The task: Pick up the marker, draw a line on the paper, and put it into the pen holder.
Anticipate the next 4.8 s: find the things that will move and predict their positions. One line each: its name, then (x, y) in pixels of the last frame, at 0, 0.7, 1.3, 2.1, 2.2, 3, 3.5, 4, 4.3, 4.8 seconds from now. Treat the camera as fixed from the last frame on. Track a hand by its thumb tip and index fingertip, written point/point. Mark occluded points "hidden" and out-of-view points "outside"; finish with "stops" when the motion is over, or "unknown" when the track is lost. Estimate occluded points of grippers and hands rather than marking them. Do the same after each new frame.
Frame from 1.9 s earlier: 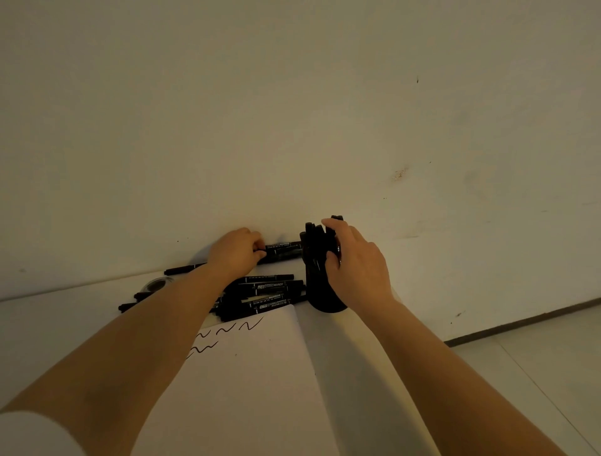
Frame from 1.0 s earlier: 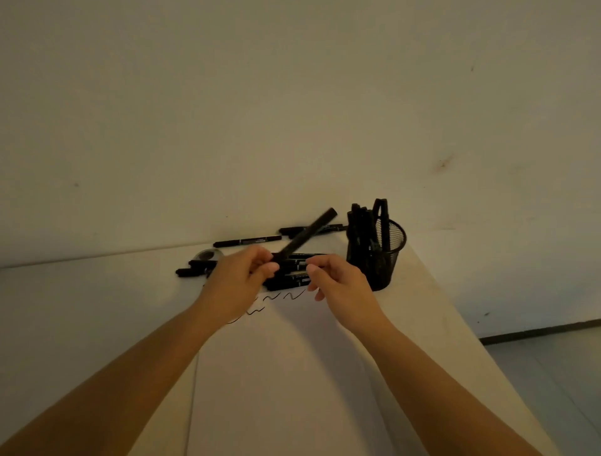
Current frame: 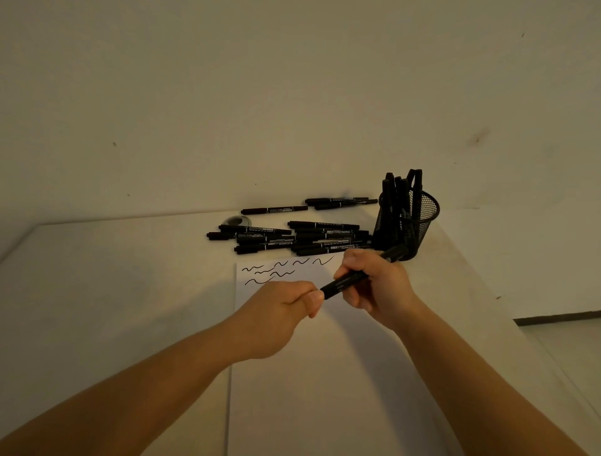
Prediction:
black marker: (357, 275) (354, 271) (465, 240) (347, 246) (342, 248) (356, 257) (326, 276) (345, 275) (373, 279) (391, 266)
left hand: (320, 287)/(312, 316) (325, 290)/(307, 288) (277, 275)/(282, 300) (290, 283)/(294, 292) (291, 284)/(295, 292) (294, 284)/(294, 290) (297, 291)/(302, 291) (313, 280)/(308, 282) (331, 279)/(333, 295) (353, 277)/(362, 304)
right hand: (343, 258)/(339, 279) (343, 252)/(333, 271) (433, 223)/(444, 237) (332, 245)/(328, 247) (323, 246)/(320, 249) (353, 247)/(344, 253) (323, 270)/(315, 272) (337, 257)/(328, 276) (357, 259)/(358, 276) (372, 244)/(372, 268)

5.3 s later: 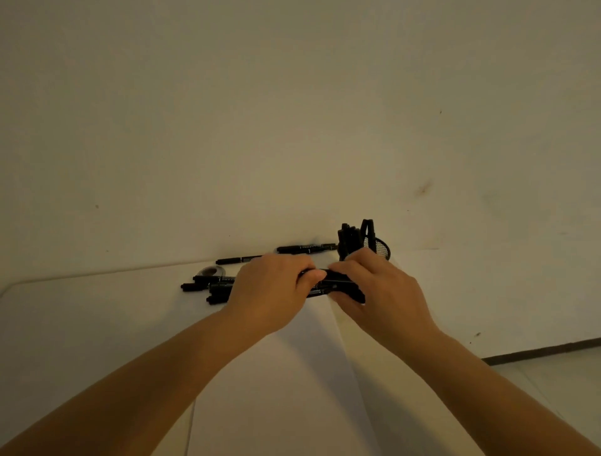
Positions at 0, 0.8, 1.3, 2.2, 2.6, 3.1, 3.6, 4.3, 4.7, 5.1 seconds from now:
black marker: (336, 281) (380, 239) (371, 239) hidden hidden hidden hidden hidden hidden hidden
black marker: (310, 250) (310, 250) (311, 246) (292, 245) (276, 290) (320, 266) (345, 283) (352, 282) (311, 302) (293, 314)
left hand: (323, 263)/(315, 275) (289, 230)/(287, 231) (298, 245)/(296, 240) (273, 261)/(267, 258) (259, 306)/(259, 317) (234, 302)/(236, 299) (271, 327)/(274, 322) (272, 327)/(275, 323) (271, 327)/(274, 325) (273, 330)/(277, 329)
right hand: (333, 293)/(333, 274) (376, 237)/(375, 207) (367, 236)/(364, 223) (311, 268)/(307, 268) (269, 282)/(259, 298) (311, 261)/(308, 279) (329, 281)/(325, 284) (329, 279)/(326, 277) (307, 295)/(296, 302) (283, 313)/(281, 318)

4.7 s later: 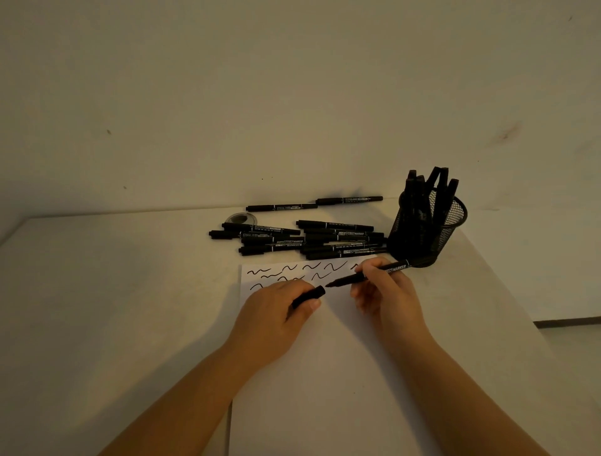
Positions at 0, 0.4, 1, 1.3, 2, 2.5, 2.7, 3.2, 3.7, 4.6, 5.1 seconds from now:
black marker: (373, 273) (348, 285) (344, 292) (340, 289) (342, 245) (470, 153) (455, 171) (443, 182) hidden hidden hidden
black marker: (335, 227) (335, 227) (335, 227) (335, 227) (335, 227) (335, 227) (335, 227) (332, 211) (368, 187) (432, 218) (390, 240)
left hand: (318, 296)/(320, 293) (322, 301)/(324, 298) (317, 300)/(315, 308) (314, 297)/(318, 305) (342, 239)/(333, 236) (316, 207)/(320, 204) (319, 219)/(320, 213) (317, 212)/(313, 209) (344, 199)/(346, 194) (284, 255)/(288, 253) (320, 276)/(317, 285)
right hand: (362, 263)/(354, 272) (335, 282)/(334, 289) (323, 297)/(324, 295) (320, 293)/(321, 290) (343, 253)/(342, 241) (458, 152)/(470, 140) (442, 176)/(454, 158) (438, 187)/(441, 154) (402, 191)/(404, 176) (422, 202)/(407, 218) (375, 231)/(367, 235)

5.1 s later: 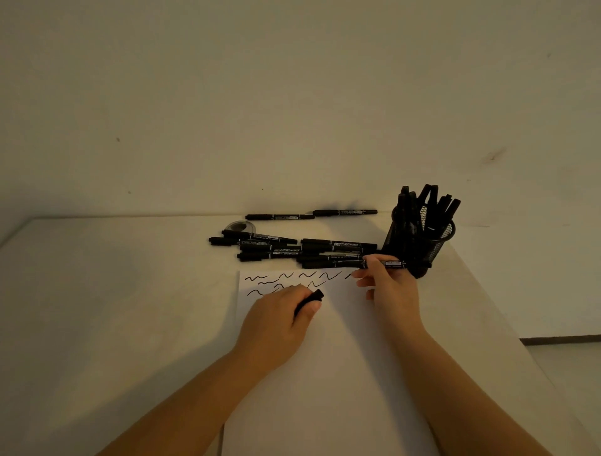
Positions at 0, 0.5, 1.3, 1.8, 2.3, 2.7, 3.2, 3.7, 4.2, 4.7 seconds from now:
black marker: (385, 264) (370, 269) (384, 278) (344, 292) (344, 293) (348, 297) (339, 288) (339, 274) (446, 198) (451, 206)
left hand: (317, 297)/(314, 306) (317, 299)/(313, 306) (321, 303)/(319, 302) (321, 305)/(321, 305) (321, 305)/(320, 309) (318, 308)/(317, 317) (316, 301)/(321, 300) (339, 266)/(329, 260) (339, 235)/(342, 228) (331, 260)/(329, 255)
right hand: (370, 255)/(363, 258) (350, 265)/(349, 271) (371, 269)/(367, 276) (341, 282)/(341, 288) (334, 292)/(333, 293) (330, 301)/(332, 299) (329, 287)/(329, 299) (336, 278)/(336, 265) (440, 193)/(458, 181) (448, 201)/(471, 166)

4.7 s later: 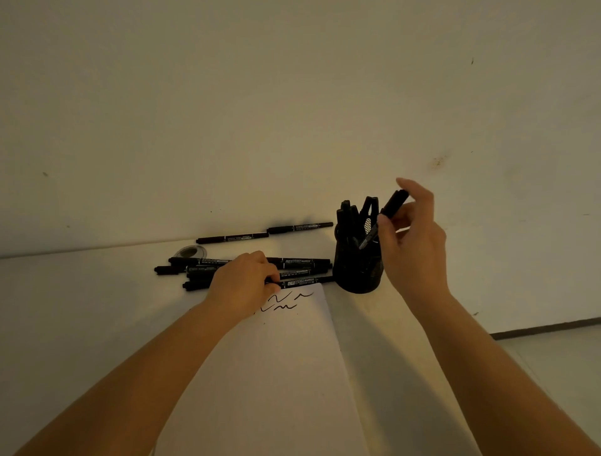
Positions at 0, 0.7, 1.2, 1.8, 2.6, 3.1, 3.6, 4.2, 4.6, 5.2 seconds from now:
black marker: (383, 220) (382, 240) stops
black marker: (300, 281) (290, 270) (308, 300) (309, 308) (357, 279) (350, 283) (345, 306) (309, 325) (300, 328) (288, 321)
left hand: (281, 280)/(281, 275) (275, 271)/(273, 263) (285, 317)/(287, 306) (282, 331)/(280, 332) (267, 344)/(265, 346) (268, 345)/(267, 343) (267, 341)/(266, 342) (269, 346)/(271, 344) (261, 349)/(264, 354) (262, 337)/(260, 350)
right hand: (382, 215)/(397, 180) (379, 238)/(392, 212) (297, 298)/(285, 303) (295, 302)/(283, 324) (333, 279)/(327, 280) (326, 284)/(322, 286) (326, 299)/(313, 307) (294, 322)/(293, 329) (279, 332)/(281, 335) (276, 320)/(282, 339)

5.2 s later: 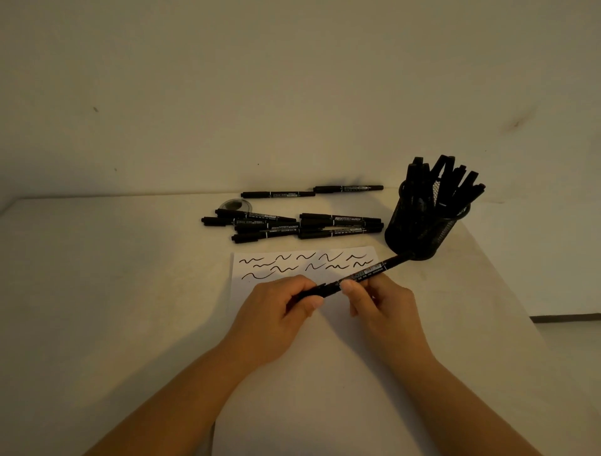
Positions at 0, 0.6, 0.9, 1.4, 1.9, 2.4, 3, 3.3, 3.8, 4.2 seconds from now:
black marker: (349, 280) (320, 254) (389, 171) (444, 151) (425, 187) hidden hidden hidden hidden hidden
black marker: (267, 234) (267, 234) (267, 234) (267, 235) (268, 234) (308, 195) (321, 231) (395, 214) (327, 254) (299, 274)
left hand: (323, 294)/(323, 306) (324, 256)/(317, 250) (287, 215)/(283, 208) (260, 232)/(258, 225) (261, 232)/(256, 227) (285, 219)/(285, 217) (300, 250)/(306, 264) (245, 263)/(244, 275) (248, 299)/(250, 308) (243, 315)/(250, 312)
right hand: (342, 278)/(346, 297) (323, 256)/(328, 242) (369, 174)/(379, 156) (437, 143)/(456, 103) (421, 171)/(422, 162) (340, 192)/(333, 200) (311, 213)/(296, 237) (391, 191)/(371, 210) (310, 242)/(307, 262) (276, 273)/(273, 278)

